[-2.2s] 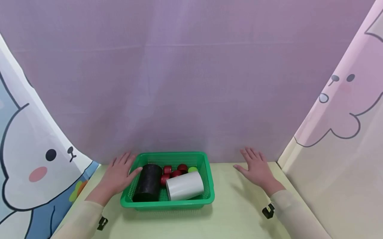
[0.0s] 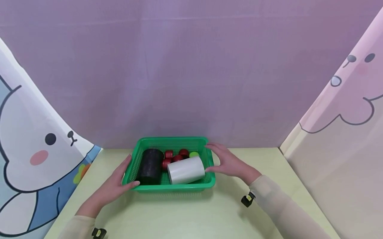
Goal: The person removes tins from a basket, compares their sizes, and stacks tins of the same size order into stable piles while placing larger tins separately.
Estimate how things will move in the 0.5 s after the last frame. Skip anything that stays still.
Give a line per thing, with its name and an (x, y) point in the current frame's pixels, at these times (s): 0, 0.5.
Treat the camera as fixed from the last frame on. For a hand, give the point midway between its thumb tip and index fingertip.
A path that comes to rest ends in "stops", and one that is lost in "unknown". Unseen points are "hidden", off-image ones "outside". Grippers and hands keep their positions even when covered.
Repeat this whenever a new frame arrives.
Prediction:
right hand: (204, 158) (196, 162)

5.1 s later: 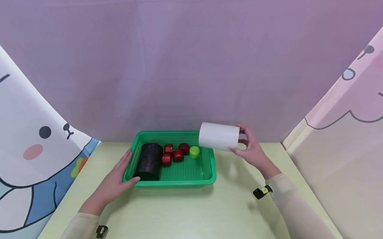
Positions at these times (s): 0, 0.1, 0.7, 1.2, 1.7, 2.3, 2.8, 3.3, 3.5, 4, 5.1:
large white tin: (220, 137) (222, 136) (230, 137) (234, 140) (232, 142) (226, 144) (224, 144) stops
right hand: (232, 136) (235, 134) (242, 131) (241, 131) (235, 133) (226, 136) (222, 137) (220, 137) (220, 138) (222, 138) (223, 136)

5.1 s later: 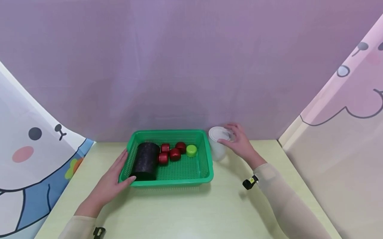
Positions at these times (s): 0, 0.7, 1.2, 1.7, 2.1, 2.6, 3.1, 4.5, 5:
right hand: (220, 134) (201, 140) (191, 146) (187, 149) (186, 150) (188, 149) (188, 149) (188, 156) (186, 155)

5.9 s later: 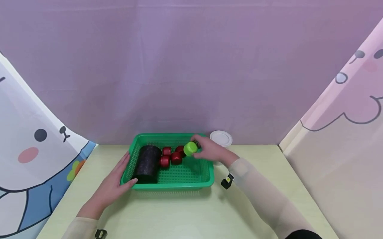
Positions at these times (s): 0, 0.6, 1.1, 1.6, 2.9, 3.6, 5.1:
small green tin: (191, 149) (196, 148) (204, 152) (219, 157) (227, 164) (228, 166) (224, 168)
right hand: (190, 150) (195, 149) (203, 153) (215, 157) (224, 165) (226, 167) (224, 169)

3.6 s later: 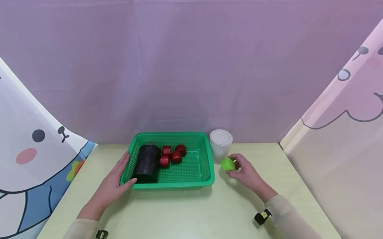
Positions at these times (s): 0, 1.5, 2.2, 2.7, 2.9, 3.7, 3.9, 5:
right hand: (227, 166) (224, 168) (223, 167) (224, 167) (224, 167) (226, 160) (224, 159) (189, 153)

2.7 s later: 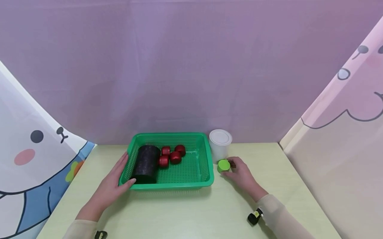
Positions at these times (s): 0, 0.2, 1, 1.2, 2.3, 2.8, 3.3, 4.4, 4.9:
right hand: (223, 167) (223, 167) (226, 161) (223, 159) (188, 153) (181, 150) (179, 149) (177, 153) (179, 155)

